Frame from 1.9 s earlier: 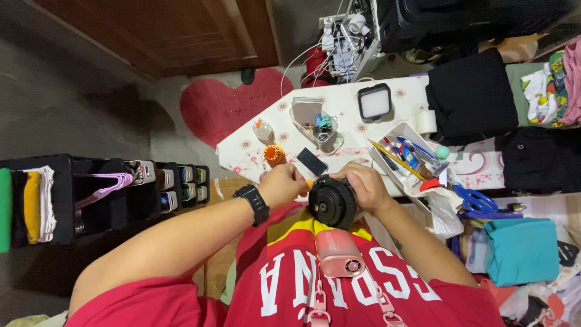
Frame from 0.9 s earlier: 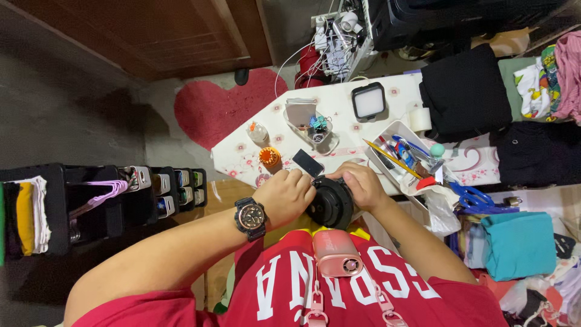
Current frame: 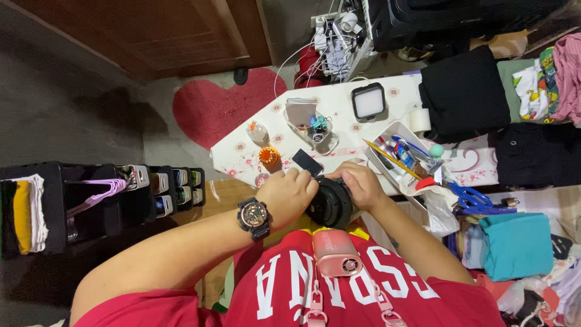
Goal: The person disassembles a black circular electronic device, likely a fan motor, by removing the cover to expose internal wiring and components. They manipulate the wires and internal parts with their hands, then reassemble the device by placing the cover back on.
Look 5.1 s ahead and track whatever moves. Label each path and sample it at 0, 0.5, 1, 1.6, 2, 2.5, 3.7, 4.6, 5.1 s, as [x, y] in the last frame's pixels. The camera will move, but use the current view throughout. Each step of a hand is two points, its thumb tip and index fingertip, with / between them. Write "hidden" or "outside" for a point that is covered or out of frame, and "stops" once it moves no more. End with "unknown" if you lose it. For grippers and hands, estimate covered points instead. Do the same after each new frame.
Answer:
orange and red screwdriver: hidden hidden hidden hidden hidden hidden [317, 175] [311, 176] [292, 169]
left hand: [306, 196]/[308, 188] [307, 193]/[302, 185] [301, 195]/[302, 182] [304, 190]/[304, 185] [309, 191]/[295, 181] [309, 192]/[315, 184] [320, 180]/[312, 180] [313, 183]/[308, 180] [300, 171]/[293, 172]

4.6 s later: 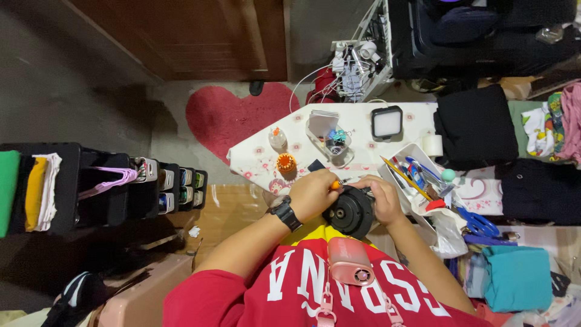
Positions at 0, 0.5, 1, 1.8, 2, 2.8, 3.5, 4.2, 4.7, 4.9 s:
orange and red screwdriver: [337, 184] [318, 176] [305, 175] [298, 178] stops
round black cover with attached motor: [348, 213] [349, 210] [373, 215] [371, 205] [379, 208] [384, 223] [387, 222] [391, 213] [408, 217] [414, 214]
steel and black cylindrical housing: [361, 193] [367, 195] [367, 190] [368, 180] [359, 198] [357, 211] [352, 210] [343, 205] [338, 203] [337, 201]
left hand: [339, 190]/[334, 188] [327, 178]/[319, 179] [306, 181]/[303, 170] [357, 227]/[363, 173] [360, 232]/[371, 177] [349, 240]/[373, 189] [340, 237]/[364, 184] [332, 234]/[344, 178] [333, 238]/[333, 177] [334, 238]/[333, 175]
right hand: [375, 183]/[356, 186] [375, 187]/[360, 188] [405, 210]/[391, 198] [396, 204]/[409, 185] [373, 232]/[390, 187] [385, 240]/[389, 206] [384, 246]/[393, 202] [401, 235]/[407, 191] [432, 232]/[413, 192] [447, 226]/[419, 188]

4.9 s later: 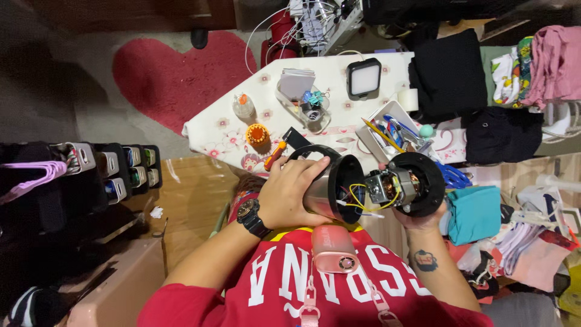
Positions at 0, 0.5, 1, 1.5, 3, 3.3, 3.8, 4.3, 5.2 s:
round black cover with attached motor: [406, 185] [414, 186] [414, 191] [415, 198] [418, 191] [417, 187] [413, 179] [400, 178] [401, 173]
steel and black cylindrical housing: [330, 186] [333, 189] [331, 191] [328, 188] [330, 181] [331, 177] [335, 175] [340, 176] [344, 180]
left hand: [329, 223]/[325, 159] [326, 223]/[321, 162] [322, 218]/[305, 169] [323, 219]/[303, 155] [320, 218]/[308, 148] [323, 212]/[310, 144] [325, 204]/[315, 144] [330, 207]/[326, 150] [344, 214]/[346, 161]
right hand: [442, 198]/[408, 157] [455, 188]/[414, 155] [446, 190]/[405, 167] [423, 187]/[396, 173] [442, 185]/[403, 166] [447, 188]/[412, 165] [454, 192]/[422, 160] [440, 190]/[404, 156] [432, 178]/[402, 151]

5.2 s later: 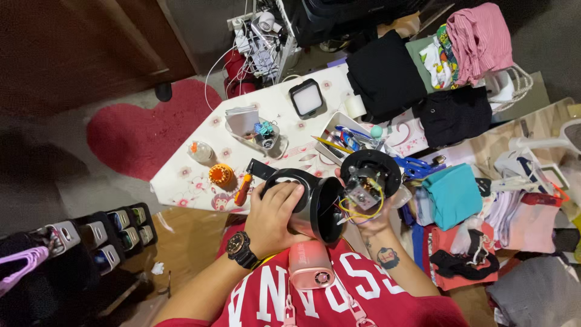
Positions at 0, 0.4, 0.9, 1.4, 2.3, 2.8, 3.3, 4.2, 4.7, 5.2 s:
round black cover with attached motor: [368, 183] [373, 181] [376, 186] [374, 191] [347, 178] [342, 177] [340, 177] [343, 170] [348, 170] [350, 173]
left hand: [316, 238]/[301, 188] [317, 239]/[302, 190] [314, 238]/[304, 198] [313, 238]/[303, 197] [310, 233]/[291, 183] [308, 231]/[290, 181] [309, 233]/[289, 182] stops
right hand: [396, 181]/[363, 161] [383, 182]/[363, 168] [393, 191]/[361, 176] [400, 191]/[357, 173] [370, 182]/[369, 169] [358, 178]/[363, 169] [356, 178]/[362, 170] [370, 163]/[353, 163] [375, 162]/[354, 158] [375, 168]/[354, 161]

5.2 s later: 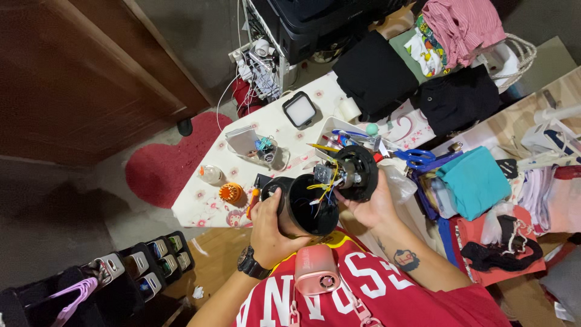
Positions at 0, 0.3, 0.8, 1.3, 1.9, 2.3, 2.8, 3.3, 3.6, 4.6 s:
round black cover with attached motor: [350, 174] [349, 174] [350, 178] [355, 181] [360, 186] [361, 188] [369, 185] [375, 184] [373, 180] [368, 179]
steel and black cylindrical housing: [304, 206] [304, 204] [309, 211] [308, 212] [311, 213] [310, 216] [313, 215] [310, 213] [305, 212] [301, 209]
left hand: [311, 234]/[278, 190] [310, 236]/[276, 189] [317, 243]/[286, 196] [318, 241]/[289, 198] [316, 238]/[289, 199] [313, 234]/[288, 202] [315, 236]/[294, 205] [319, 239]/[293, 203] [320, 245]/[290, 201] [319, 240]/[287, 196]
right hand: [374, 164]/[352, 161] [375, 167]/[353, 164] [375, 166]/[344, 162] [364, 194]/[350, 166] [374, 176]/[346, 168] [371, 180]/[344, 173] [367, 182]/[344, 174] [367, 180]/[345, 172] [366, 179]/[345, 171] [372, 176]/[353, 163]

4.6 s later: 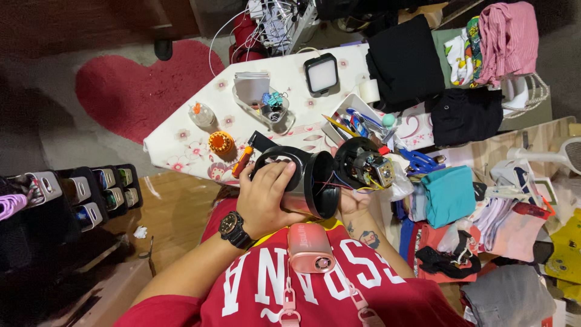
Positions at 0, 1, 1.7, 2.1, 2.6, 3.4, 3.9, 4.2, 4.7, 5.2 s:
round black cover with attached motor: [364, 165] [380, 167] [363, 161] [368, 151] [365, 150] [361, 145] [366, 141] [357, 146] [327, 161] [336, 170]
steel and black cylindrical housing: [302, 183] [308, 175] [319, 153] [321, 153] [319, 153] [322, 154] [326, 154] [320, 155] [306, 150] [311, 160]
left hand: [311, 217]/[293, 165] [309, 208]/[286, 150] [325, 186]/[304, 129] [321, 184]/[301, 128] [320, 190]/[298, 131] [322, 186]/[307, 134] [322, 186]/[308, 135] [320, 186]/[306, 135] [322, 190]/[305, 134] [327, 193]/[319, 146]
right hand: [369, 163]/[354, 146] [425, 172]/[378, 144] [338, 188]/[395, 145] [355, 171]/[425, 128] [349, 167]/[429, 134] [349, 160]/[426, 128] [372, 147]/[427, 118] [336, 161]/[421, 131] [305, 191]/[354, 151] [347, 174]/[351, 137]

